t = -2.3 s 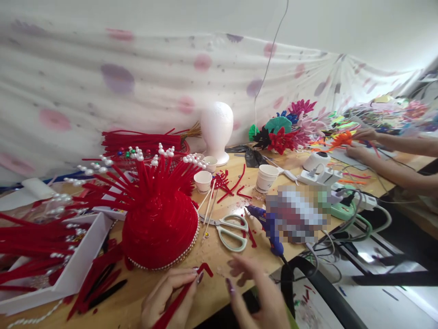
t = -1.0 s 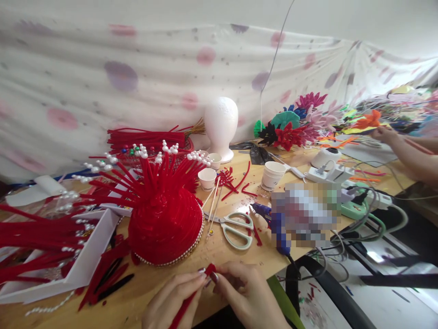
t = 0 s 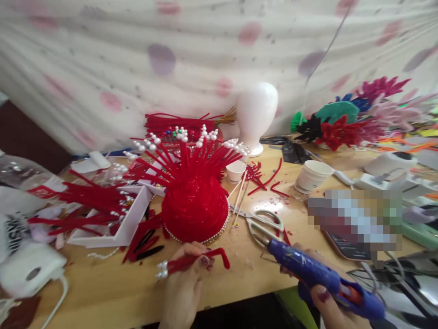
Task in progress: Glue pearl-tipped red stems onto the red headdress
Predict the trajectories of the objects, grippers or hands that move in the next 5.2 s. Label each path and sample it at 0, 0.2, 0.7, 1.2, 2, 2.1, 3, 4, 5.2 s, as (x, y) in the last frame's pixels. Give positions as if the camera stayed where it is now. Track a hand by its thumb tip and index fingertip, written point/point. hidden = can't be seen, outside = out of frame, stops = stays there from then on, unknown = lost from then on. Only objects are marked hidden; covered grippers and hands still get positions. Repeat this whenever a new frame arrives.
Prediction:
pearl-tipped red stem bundle: (188, 261) (183, 261) (183, 261) (183, 264) (185, 267) (185, 268) (166, 269) (126, 178) (146, 177)
blue hot glue gun: (316, 276) (286, 278) (279, 279) (285, 290) (289, 302) (288, 300) (304, 217) (294, 219) (294, 219)
left hand: (210, 259)/(197, 260) (201, 253)/(194, 254) (200, 256)/(194, 259) (201, 256)/(193, 257) (202, 260)/(195, 258) (202, 260)/(195, 258) (183, 258)/(176, 260) (145, 188)/(147, 188) (158, 190)/(161, 188)
right hand: (308, 280)/(286, 260) (288, 298)/(263, 292) (276, 294)/(268, 301) (284, 312)/(276, 309) (289, 328)/(267, 319) (288, 325)/(265, 318) (295, 222)/(296, 221) (246, 234)/(251, 223) (244, 234)/(245, 230)

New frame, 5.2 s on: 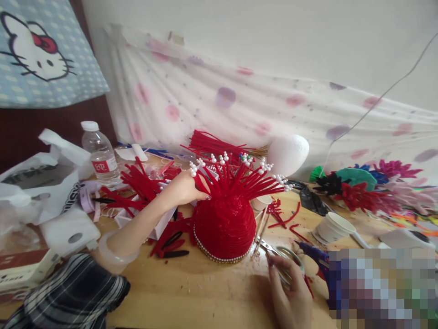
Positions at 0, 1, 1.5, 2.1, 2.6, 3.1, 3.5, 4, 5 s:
thin wooden stick: (261, 234) (262, 241) (252, 245) (232, 252) (236, 252) (234, 260) (237, 264) (239, 263) (239, 258)
right hand: (271, 264)/(270, 260) (273, 255)/(267, 250) unknown

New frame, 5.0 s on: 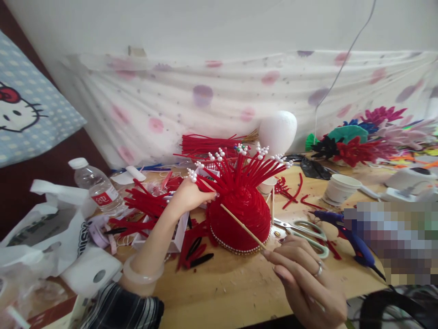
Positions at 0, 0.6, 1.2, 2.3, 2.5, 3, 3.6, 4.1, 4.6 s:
blue hot glue gun: (344, 224) (344, 224) (344, 224) (344, 224) (344, 224) (344, 224) (344, 224) (346, 226) (371, 207)
thin wooden stick: (264, 247) (272, 236) (271, 239) hidden hidden hidden (288, 238) (279, 246) (279, 246)
left hand: (215, 196)/(215, 196) (216, 195)/(215, 197) (216, 196)/(215, 195) (215, 198)/(214, 199) (215, 199)/(214, 198) (215, 198)/(215, 197) (212, 193)/(209, 191) stops
right hand: (277, 263)/(265, 260) (296, 246)/(283, 245) (297, 264)/(278, 258) unknown

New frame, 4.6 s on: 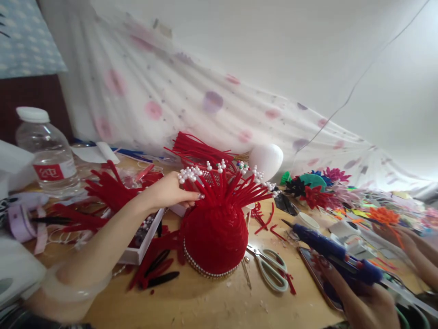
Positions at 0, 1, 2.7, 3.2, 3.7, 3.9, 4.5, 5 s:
blue hot glue gun: (333, 251) (234, 216) (302, 254) (322, 264) (305, 259) stops
right hand: (318, 261)/(316, 268) (221, 220)/(238, 232) (285, 256)/(279, 250) (304, 251)/(302, 265) (301, 272)/(303, 272) (303, 276)/(304, 273) (309, 282)/(314, 278) (291, 288)/(293, 284)

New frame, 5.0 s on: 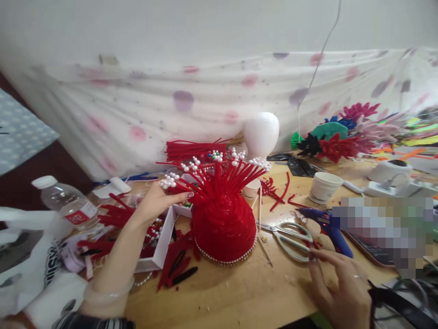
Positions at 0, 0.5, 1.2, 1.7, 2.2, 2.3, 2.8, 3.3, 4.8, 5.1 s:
thin wooden stick: (264, 250) (264, 250) (264, 250) (261, 246) (266, 240) (267, 239) (339, 266) (225, 264) (218, 255) (219, 268)
right hand: (314, 257)/(315, 252) (306, 259)/(305, 254) (259, 206)/(258, 204) (269, 241)/(272, 248) (273, 242)/(267, 239) (274, 243)/(265, 240) (339, 290)/(330, 278) (223, 265)/(210, 260) (215, 255)/(206, 256) (221, 271)/(205, 264)

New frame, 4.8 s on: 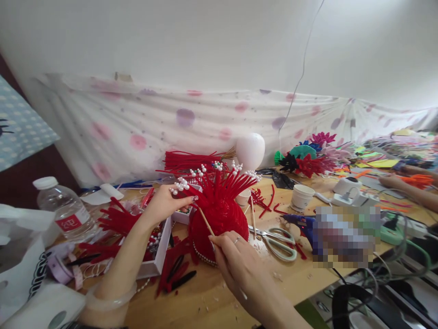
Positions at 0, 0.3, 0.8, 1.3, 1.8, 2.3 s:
thin wooden stick: (221, 249) (223, 261) (230, 264) (236, 258) (231, 258) (232, 259)
right hand: (220, 248)/(211, 251) (225, 262)/(212, 255) (233, 259)/(219, 255) (235, 257)/(225, 252) (238, 260)/(224, 253) (238, 260)/(223, 256)

